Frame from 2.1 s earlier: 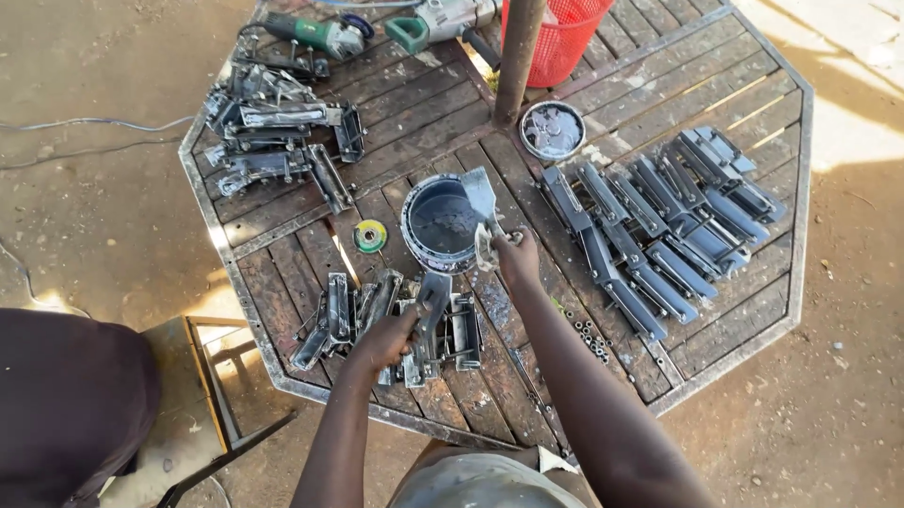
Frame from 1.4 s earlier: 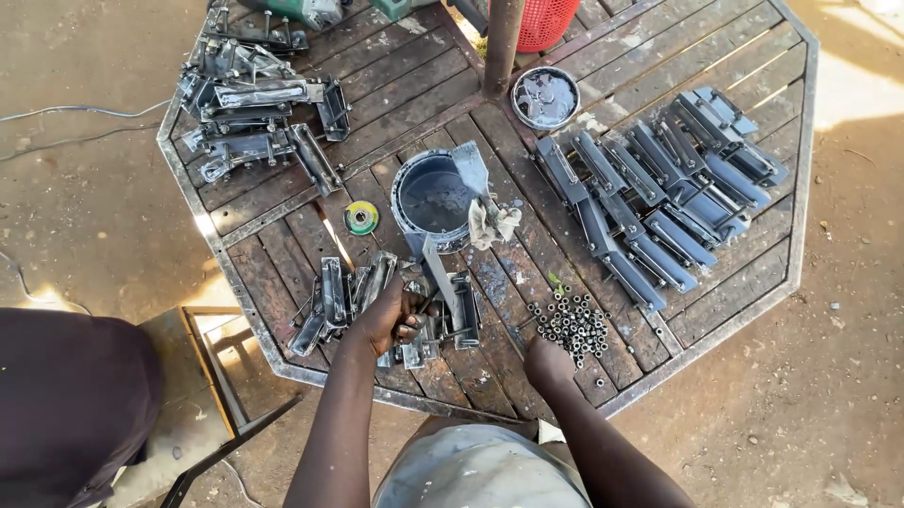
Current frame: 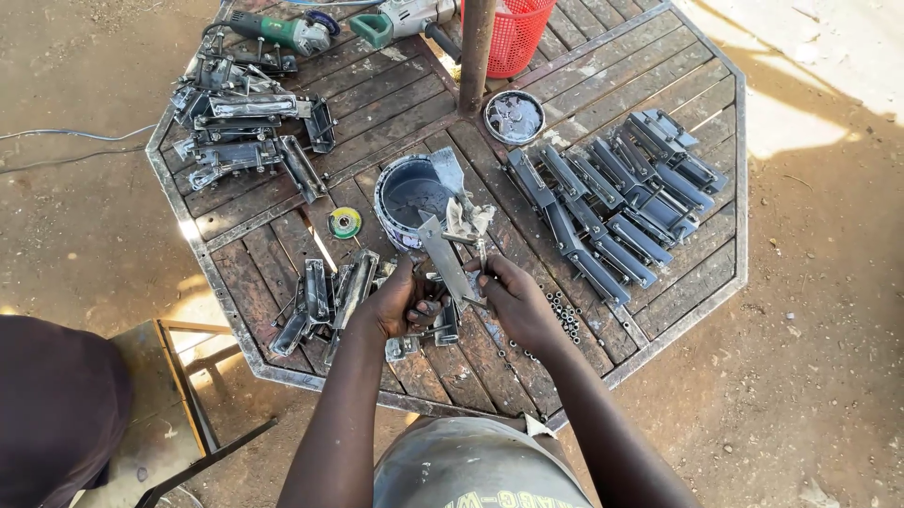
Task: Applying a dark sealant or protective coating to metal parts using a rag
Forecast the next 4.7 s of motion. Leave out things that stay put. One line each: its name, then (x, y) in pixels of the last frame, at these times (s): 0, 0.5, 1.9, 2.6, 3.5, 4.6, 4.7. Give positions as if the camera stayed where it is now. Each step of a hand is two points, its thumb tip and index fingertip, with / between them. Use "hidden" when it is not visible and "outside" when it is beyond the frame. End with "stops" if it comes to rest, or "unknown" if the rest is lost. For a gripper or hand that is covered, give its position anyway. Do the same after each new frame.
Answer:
grey painted metal bracket: (446, 264) (464, 278) (569, 257) (604, 188) (586, 159) stops
metal bracket with bolt holes: (446, 323) (446, 323) (446, 323) (446, 323) (438, 293) (481, 307) (479, 310)
left hand: (429, 253)/(445, 299) (447, 256)/(450, 299) (506, 291)/(515, 302) (507, 306)/(520, 313) (457, 296)/(446, 302) (471, 300)/(462, 298) (475, 286)/(471, 295)
right hand: (487, 283)/(469, 273) (471, 283)/(471, 259) (582, 290)/(590, 254) (614, 213)/(622, 197) (563, 207)/(577, 185) (509, 279)/(509, 298) (499, 301)/(504, 313)

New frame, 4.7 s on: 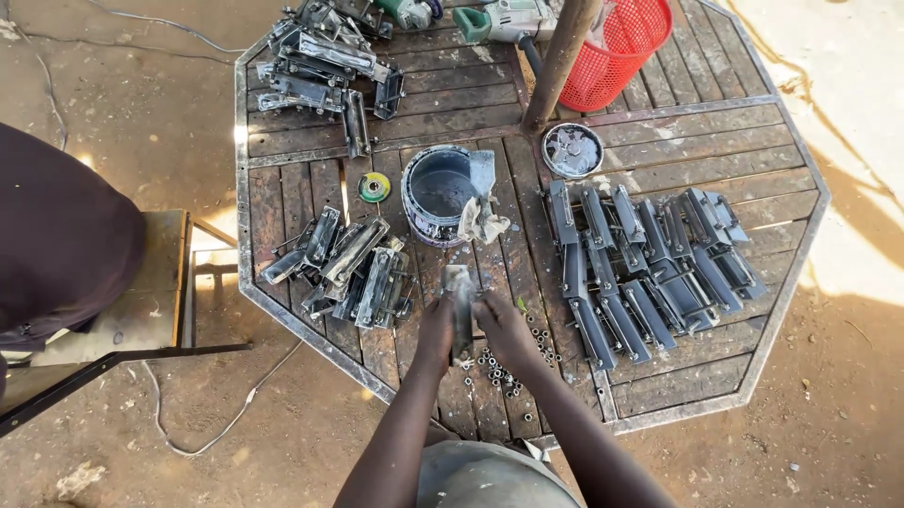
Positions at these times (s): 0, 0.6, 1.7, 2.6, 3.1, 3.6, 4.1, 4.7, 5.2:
metal bracket with bolt holes: (458, 310) (458, 313) (494, 266) (462, 276) (460, 290) (458, 278) (460, 272) (475, 289) (504, 303)
left hand: (464, 287)/(459, 296) (456, 292)/(456, 318) (491, 279)/(474, 277) (471, 226)/(464, 251) (474, 234)/(471, 255) (458, 234)/(457, 251) (463, 234)/(462, 254) (473, 267)/(482, 280) (488, 264)/(490, 290)
right hand: (476, 306)/(477, 320) (484, 312)/(478, 337) (519, 268)/(506, 283) (486, 243)/(469, 260) (486, 253)/(480, 271) (493, 253)/(481, 267) (478, 257)/(471, 274) (503, 277)/(489, 293) (540, 300)/(521, 314)

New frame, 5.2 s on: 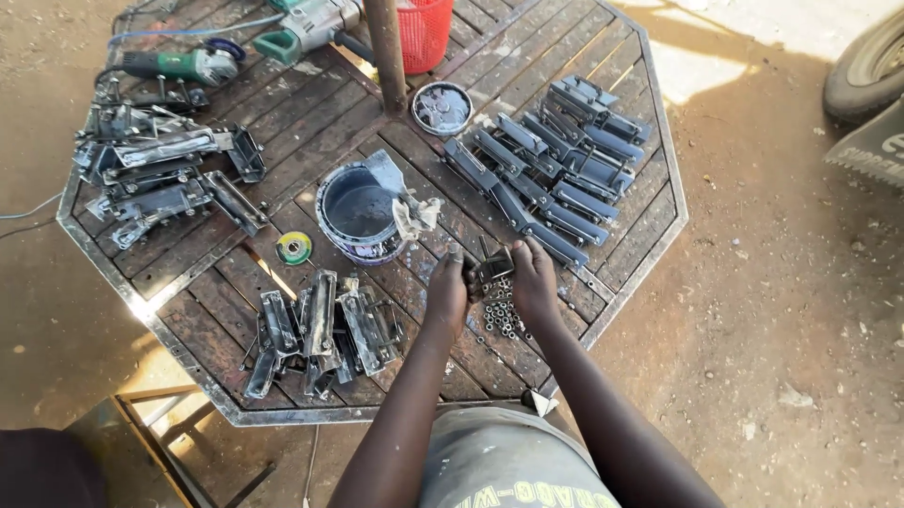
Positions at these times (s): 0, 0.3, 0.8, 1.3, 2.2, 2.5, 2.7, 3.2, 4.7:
metal bracket with bolt holes: (489, 270) (516, 292) (530, 255) (439, 275) (438, 286) (438, 284) (439, 284) (439, 285) (421, 267)
square steel U-bolt: hidden (534, 271) (519, 258) (505, 244) hidden hidden hidden hidden (454, 290)
square steel U-bolt: hidden hidden hidden hidden hidden hidden hidden (481, 339) (444, 309)
left hand: (456, 247)/(471, 267) (477, 289)/(483, 291) (536, 274)/(538, 262) (434, 264)/(438, 273) (433, 290)/(435, 292) (435, 287)/(433, 294) (438, 294)/(439, 291) (434, 293)/(434, 296) (407, 293)/(411, 283)
right hand: (518, 247)/(511, 269) (560, 258)/(555, 277) (553, 231)/(556, 248) (523, 240)/(522, 250) (438, 304)/(447, 295) (445, 297)/(442, 292) (440, 293)/(440, 293) (448, 284)/(446, 298) (423, 233)/(436, 234)

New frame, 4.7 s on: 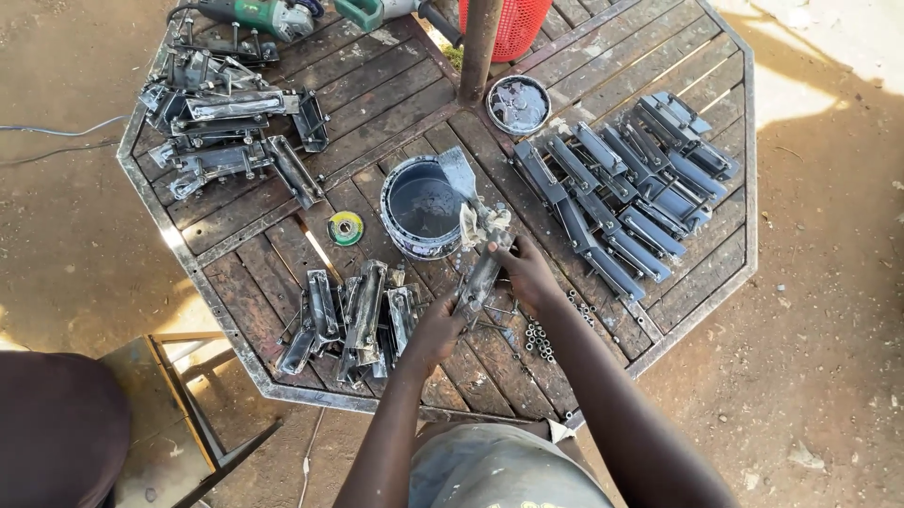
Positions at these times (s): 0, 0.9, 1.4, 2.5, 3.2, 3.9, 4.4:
paintbrush with rag-wrapped handle: (473, 200) (451, 169) (435, 175) (476, 173) (458, 150) (486, 147) (514, 141)
metal bracket with bolt holes: (479, 279) (352, 227) (329, 217) (386, 219) (398, 206) (412, 201) (412, 199)
left hand: (460, 304)/(464, 292) (355, 263)/(350, 261) (327, 250)/(335, 266) (360, 250)/(363, 246) (371, 217)/(372, 209) (377, 216)/(376, 208) (368, 225)/(370, 222)
right hand: (489, 246)/(498, 247) (456, 166)/(461, 148) (434, 178)/(444, 160) (485, 166)/(486, 160) (463, 133)/(465, 136) (488, 131)/(493, 132) (519, 127)/(524, 128)

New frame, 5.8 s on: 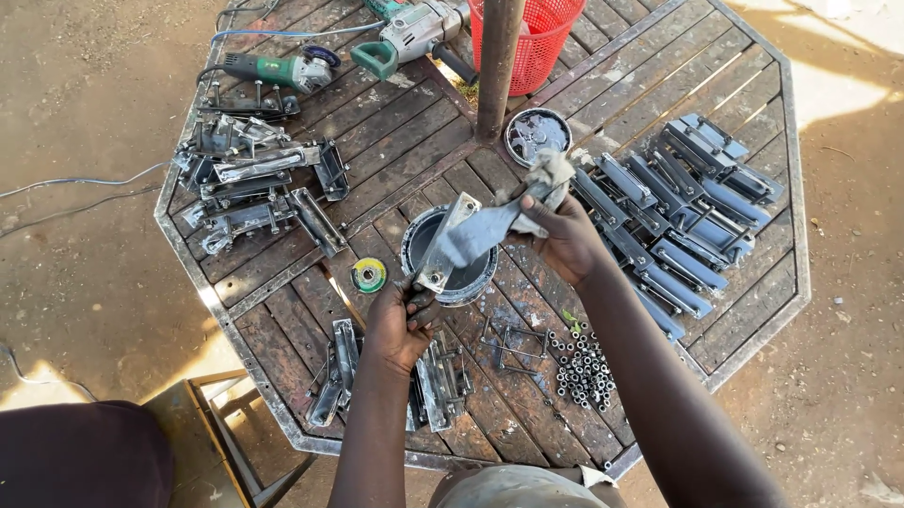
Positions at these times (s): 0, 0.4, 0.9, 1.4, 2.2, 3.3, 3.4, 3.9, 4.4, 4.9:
paintbrush with rag-wrapped handle: (511, 212) (498, 223) (531, 196) (550, 207) (582, 212) (578, 246) (597, 237) (625, 194) (595, 215) (570, 244)
metal bracket with bolt holes: (448, 244) (459, 241) (462, 255) (467, 242) (473, 245) (478, 228) (477, 226) (491, 242) (490, 235) (482, 224)
left hand: (416, 278)/(415, 288) (423, 270)/(423, 281) (433, 274)/(425, 285) (433, 275)/(427, 285) (438, 276)/(429, 288) (450, 269)/(440, 282) (448, 269)/(438, 280) (458, 274)/(449, 291) (456, 269)/(456, 285) (450, 258)/(452, 272)
right hand: (519, 200)/(513, 190) (508, 211)/(501, 199) (544, 187)/(538, 179) (538, 212)/(546, 194) (595, 210)/(597, 200) (581, 244)/(595, 239) (605, 240)/(620, 232) (634, 191)/(640, 185) (606, 216)/(612, 200) (575, 244)/(575, 229)

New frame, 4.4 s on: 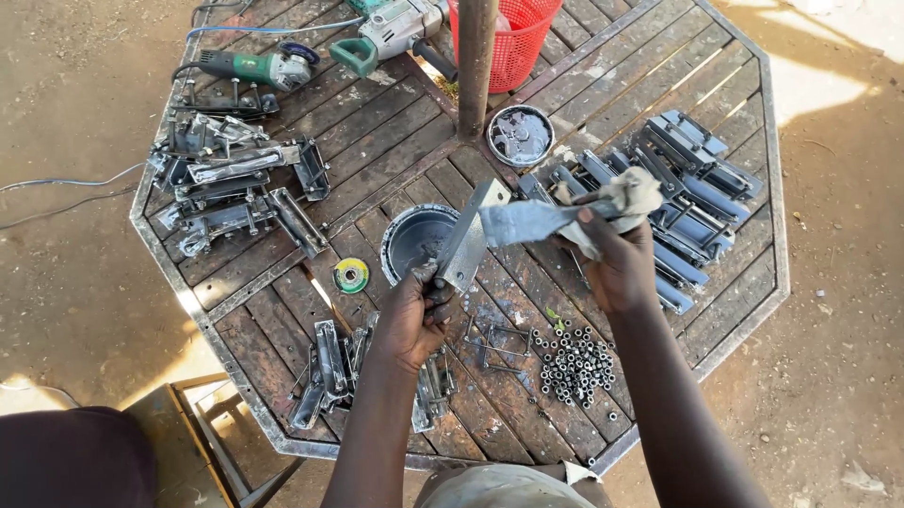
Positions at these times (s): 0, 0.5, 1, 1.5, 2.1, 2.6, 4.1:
paintbrush with rag-wrapped handle: (572, 214) (546, 243) (532, 250) (584, 182) (607, 196) (625, 197) (514, 239)
metal bracket with bolt holes: (470, 234) (461, 223) (467, 224) (469, 237) (479, 248) (481, 262) (379, 267)
left hand: (436, 269)/(436, 285) (429, 258)/(431, 272) (428, 258)/(430, 273) (432, 271)/(428, 282) (440, 292)/(434, 281) (428, 294)/(442, 290) (374, 297)/(380, 310)
right hand: (583, 215)/(589, 199) (552, 244)/(552, 228) (527, 255)/(529, 240) (595, 180)/(604, 162) (616, 191)/(619, 178) (627, 188)/(636, 180) (501, 244)/(521, 248)

